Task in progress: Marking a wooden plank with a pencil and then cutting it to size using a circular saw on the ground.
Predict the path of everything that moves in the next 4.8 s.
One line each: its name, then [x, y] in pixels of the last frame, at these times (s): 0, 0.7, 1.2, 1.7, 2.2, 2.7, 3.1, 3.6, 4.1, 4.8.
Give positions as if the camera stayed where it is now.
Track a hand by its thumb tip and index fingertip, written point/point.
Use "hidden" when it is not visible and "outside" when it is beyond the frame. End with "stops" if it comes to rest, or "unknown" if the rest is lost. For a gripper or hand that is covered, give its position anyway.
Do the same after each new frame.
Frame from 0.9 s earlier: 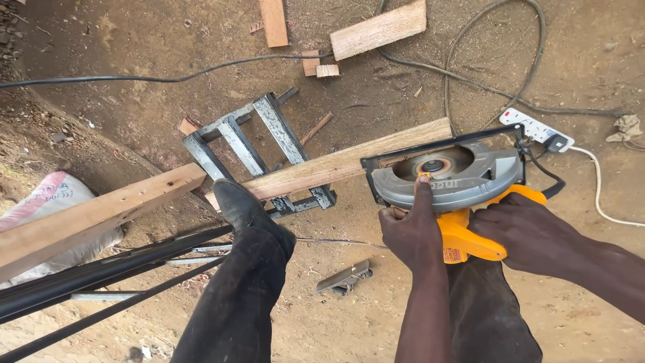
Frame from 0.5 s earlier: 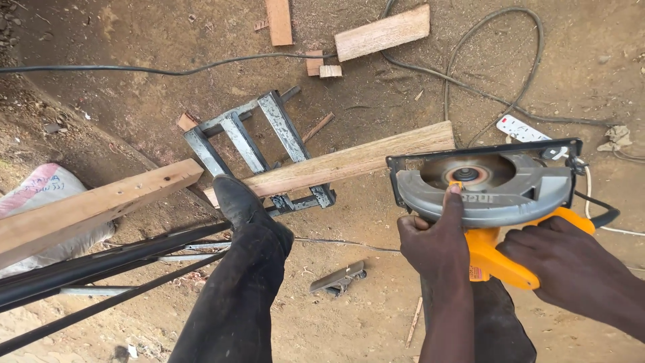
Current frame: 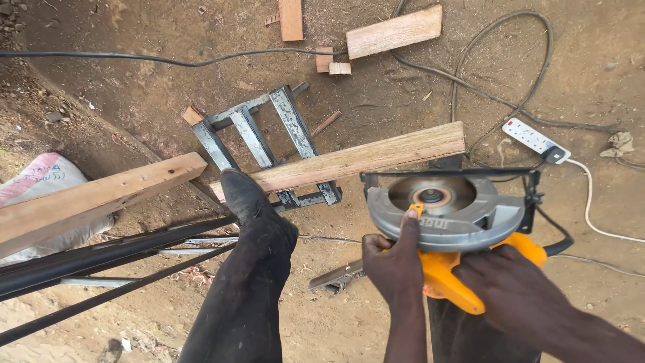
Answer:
orange and gray circular saw: [448, 230] [437, 221] [435, 215] [432, 213] [431, 211] stops
left hand: [410, 212]/[388, 252] [397, 203]/[373, 240] [395, 195]/[371, 233] [392, 194]/[369, 233] stops
right hand: [472, 299]/[459, 283] [464, 286]/[445, 272] [462, 278]/[443, 264] [465, 276]/[444, 263] [465, 274]/[442, 261] [465, 274]/[446, 264] [465, 272]/[443, 260] [466, 268]/[438, 253] [463, 266]/[440, 254] [459, 266]/[446, 258]

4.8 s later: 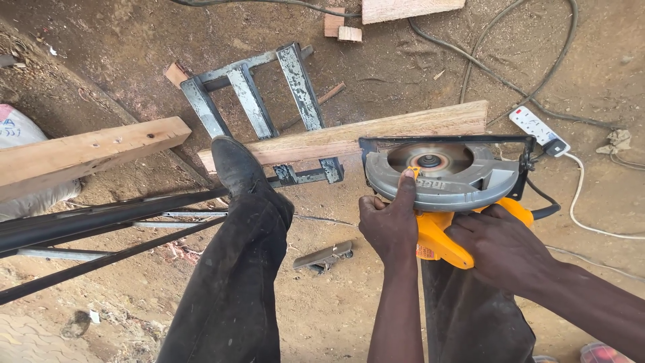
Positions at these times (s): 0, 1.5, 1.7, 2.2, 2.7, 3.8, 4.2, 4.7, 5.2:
orange and gray circular saw: [444, 193] [441, 190] [438, 190] [434, 189] [428, 189] [417, 193] [414, 193] stops
left hand: [407, 174]/[384, 214] [411, 175]/[390, 214] [406, 175]/[386, 214] [401, 176]/[380, 214] [395, 175]/[375, 213] [382, 177]/[363, 215] stops
right hand: [468, 254]/[455, 245] [458, 248]/[451, 233] [457, 245]/[446, 232] [454, 247]/[448, 236] [451, 248]/[442, 235] [440, 249]/[430, 237] [441, 251]/[429, 236] [437, 247]/[427, 235] [434, 245]/[427, 231]

